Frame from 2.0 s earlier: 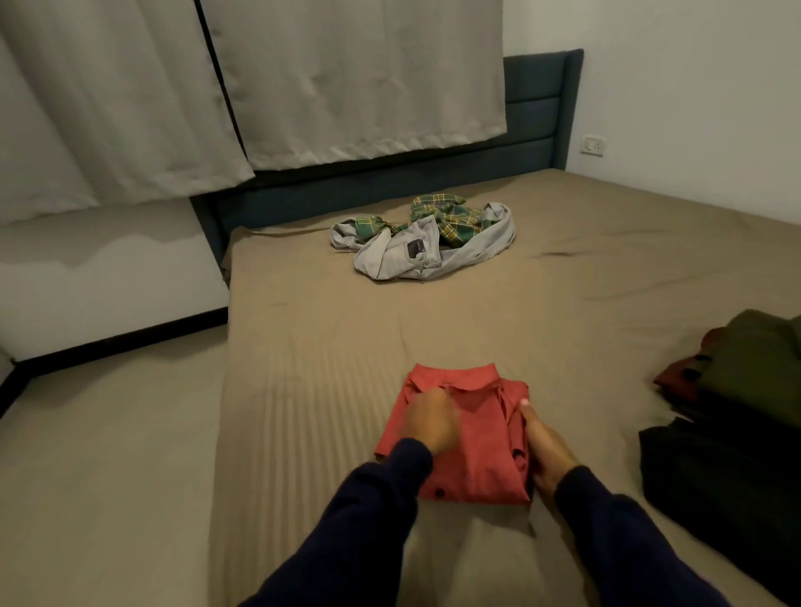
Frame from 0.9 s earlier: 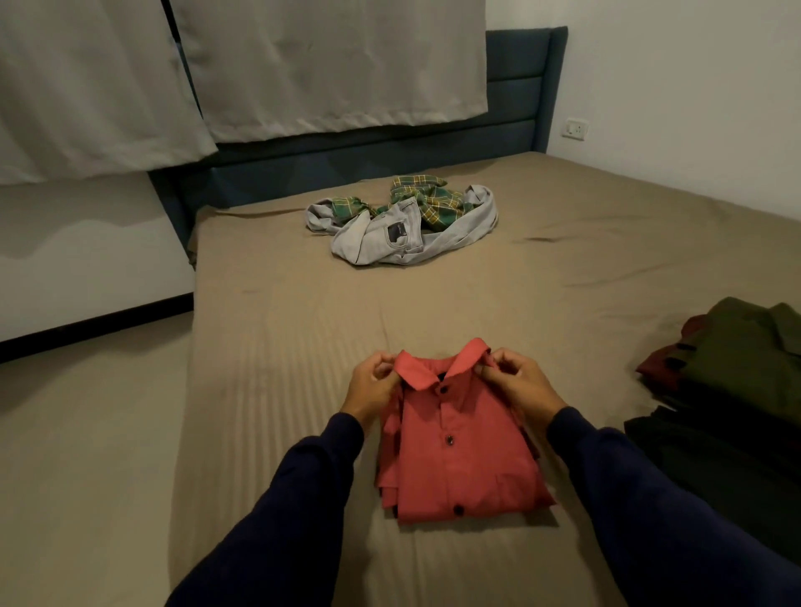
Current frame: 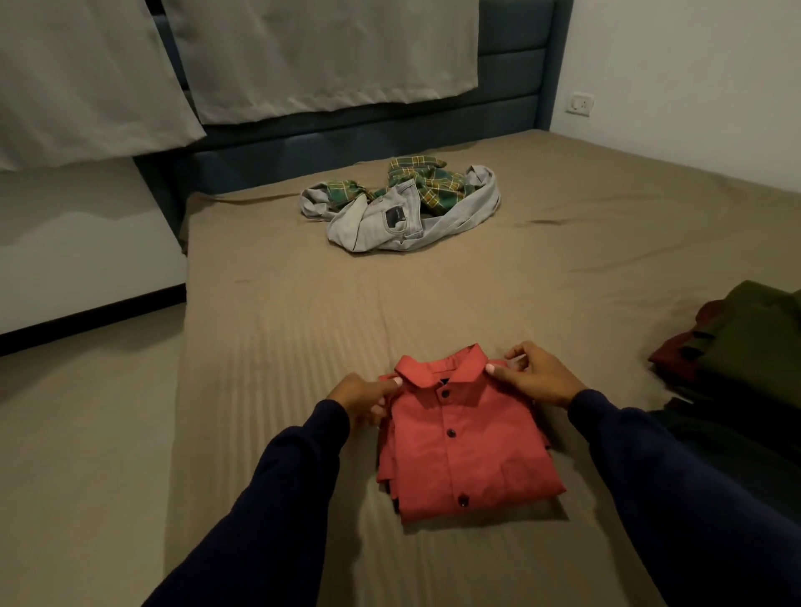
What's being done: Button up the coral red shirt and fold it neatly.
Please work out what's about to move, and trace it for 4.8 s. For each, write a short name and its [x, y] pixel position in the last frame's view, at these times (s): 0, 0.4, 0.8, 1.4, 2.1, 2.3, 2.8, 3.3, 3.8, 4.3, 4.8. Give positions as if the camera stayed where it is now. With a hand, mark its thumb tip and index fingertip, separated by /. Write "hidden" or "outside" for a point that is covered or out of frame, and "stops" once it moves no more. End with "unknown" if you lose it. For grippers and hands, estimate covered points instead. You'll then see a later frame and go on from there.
coral red shirt: [463, 438] [462, 422] [460, 434] [460, 432] [461, 441] [461, 443] [464, 452] [470, 448] [604, 384] outside outside
left hand: [401, 380]/[383, 400] [388, 378]/[386, 386] [400, 386]/[402, 399] [416, 405]/[390, 410] [412, 420]/[397, 450] [395, 413]/[400, 450] [406, 440]/[389, 466] [412, 415]/[404, 429] [526, 321]/[527, 345] [800, 260]/[800, 285] [783, 302]/[762, 290]
right hand: [487, 365]/[504, 365] [500, 346]/[498, 356] [494, 391]/[513, 403] [501, 389]/[524, 372] [501, 407]/[528, 437] [511, 410]/[527, 447] [531, 436]/[548, 460] [497, 402]/[518, 412] [660, 354]/[652, 334] outside outside

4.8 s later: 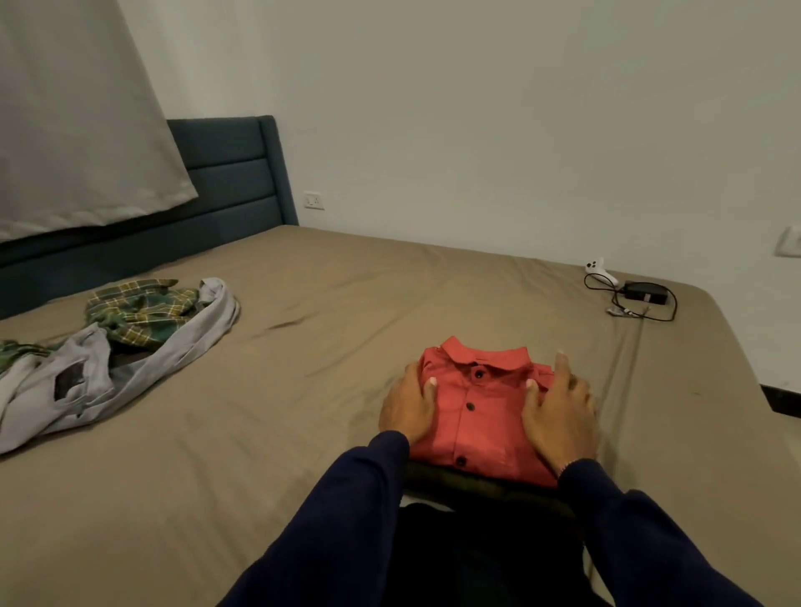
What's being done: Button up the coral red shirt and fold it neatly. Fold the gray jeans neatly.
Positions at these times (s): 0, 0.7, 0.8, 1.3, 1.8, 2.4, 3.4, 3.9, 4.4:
coral red shirt: [483, 413] [429, 423] [429, 423] [429, 423] [429, 423] [429, 423] [429, 423] hidden hidden
gray jeans: [78, 383] [78, 383] [78, 383] [78, 383] [42, 399] outside outside hidden hidden
left hand: [431, 379]/[421, 368] [117, 478]/[117, 441] [47, 502]/[44, 464] [12, 484]/outside outside outside unknown
right hand: [532, 386]/[556, 363] [233, 459]/[250, 421] [169, 485]/[186, 446] [67, 422]/[94, 389] outside outside outside unknown

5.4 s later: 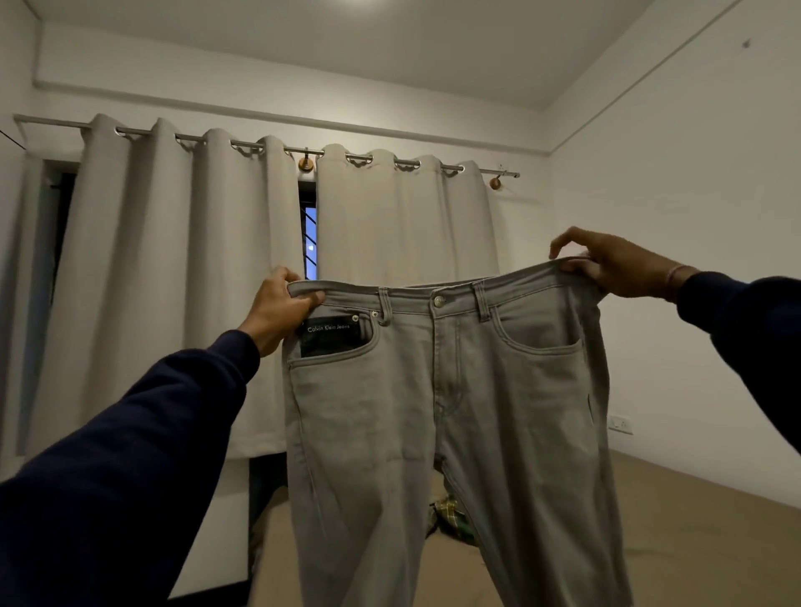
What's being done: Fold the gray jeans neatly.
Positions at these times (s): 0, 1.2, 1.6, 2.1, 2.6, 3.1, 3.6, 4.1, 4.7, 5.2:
gray jeans: [444, 426] [441, 604] outside [438, 597] [456, 406] [443, 325] [477, 355] [471, 536] outside [380, 596]
left hand: [323, 293]/[307, 289] [413, 442]/[414, 450] [433, 446]/[434, 450] [402, 431]/[411, 426] [351, 236]/[352, 242] [333, 95]/[332, 113] [365, 167]/[335, 154] [418, 339]/[398, 347] [392, 356]/[352, 377] [353, 305]/[297, 332]
right hand: [565, 262]/[554, 261] [416, 440]/[432, 430] [447, 421]/[438, 431] [467, 481]/[465, 447] [434, 248]/[459, 231] [445, 118]/[459, 131] [448, 169]/[455, 185] [464, 398]/[460, 368] outside/[432, 606] [418, 592]/[425, 543]

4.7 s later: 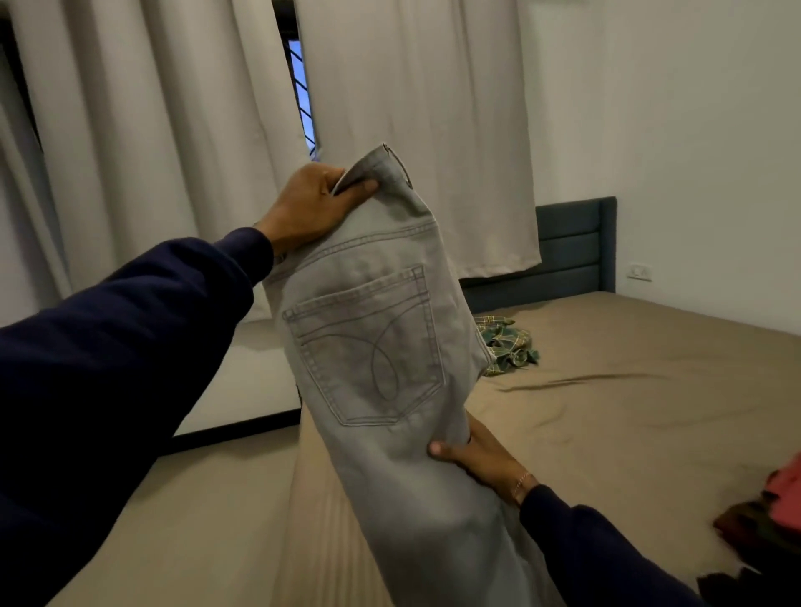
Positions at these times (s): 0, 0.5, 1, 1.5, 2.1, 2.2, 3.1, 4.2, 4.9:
gray jeans: [407, 419] [377, 396] [436, 378] [499, 365] [499, 494] [498, 493] [508, 498] [514, 490] [500, 493]
left hand: [375, 183]/[334, 211] [317, 115]/[258, 155] [230, 186]/[203, 238] [311, 355]/[300, 381] [401, 510]/[382, 482] [403, 513]/[382, 485] [503, 494]/[489, 467] [561, 480]/[538, 454] [559, 482]/[542, 460]
right hand: [424, 440]/[431, 408] [414, 395]/[423, 363] [491, 350]/[509, 373] [530, 303]/[546, 293] [429, 507]/[439, 472] [429, 504]/[439, 471] [532, 472]/[539, 476] [693, 365]/[707, 373] [606, 475]/[607, 465]

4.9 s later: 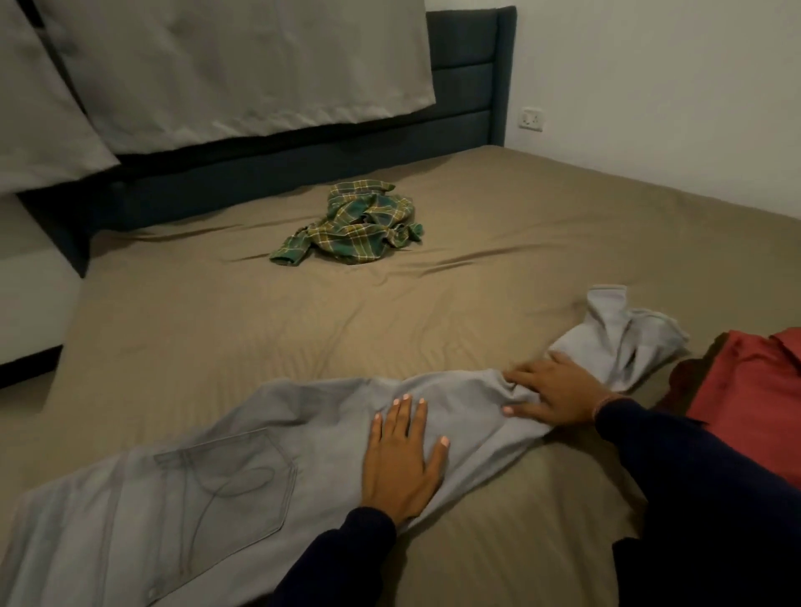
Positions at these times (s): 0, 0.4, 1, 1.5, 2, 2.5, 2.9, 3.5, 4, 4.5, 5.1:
gray jeans: [363, 457] [366, 470] [329, 482] [170, 575] [272, 525] [294, 513] [250, 550] [265, 558] [267, 552] [282, 556] [284, 557]
left hand: [444, 439]/[421, 396] [175, 497]/[137, 493] [56, 559]/[69, 552] outside [225, 566]/[202, 488] [157, 529]/[146, 550] [26, 582]/outside [317, 482]/[315, 453] [328, 446]/[309, 471] [362, 472]/[353, 478] [371, 478]/[366, 468]
right hand: [503, 409]/[501, 380] [310, 449]/[313, 414] [243, 502]/[262, 445] outside/[88, 518] [256, 473]/[247, 488] [282, 501]/[310, 463] [292, 495]/[331, 459] [339, 499]/[366, 457] [430, 447]/[431, 444] [497, 494]/[495, 493] [501, 461]/[514, 454]

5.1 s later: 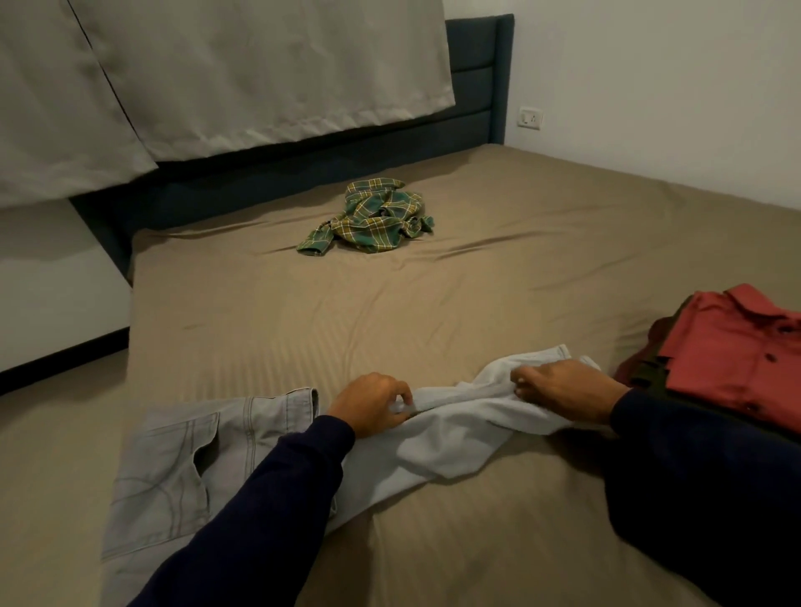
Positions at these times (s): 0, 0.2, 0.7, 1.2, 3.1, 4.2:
gray jeans: [350, 463] [359, 453] [378, 446] [376, 440] [352, 435] [355, 434]
left hand: [414, 406]/[408, 401] [398, 377]/[394, 383] [417, 375]/[401, 379] [405, 359]/[398, 370] [421, 350]/[423, 376] [453, 426]/[453, 409]
right hand: [516, 389]/[526, 386] [524, 350]/[529, 346] [541, 354]/[568, 369] [554, 309]/[587, 315] [558, 345]/[558, 331] [580, 340]/[583, 348]

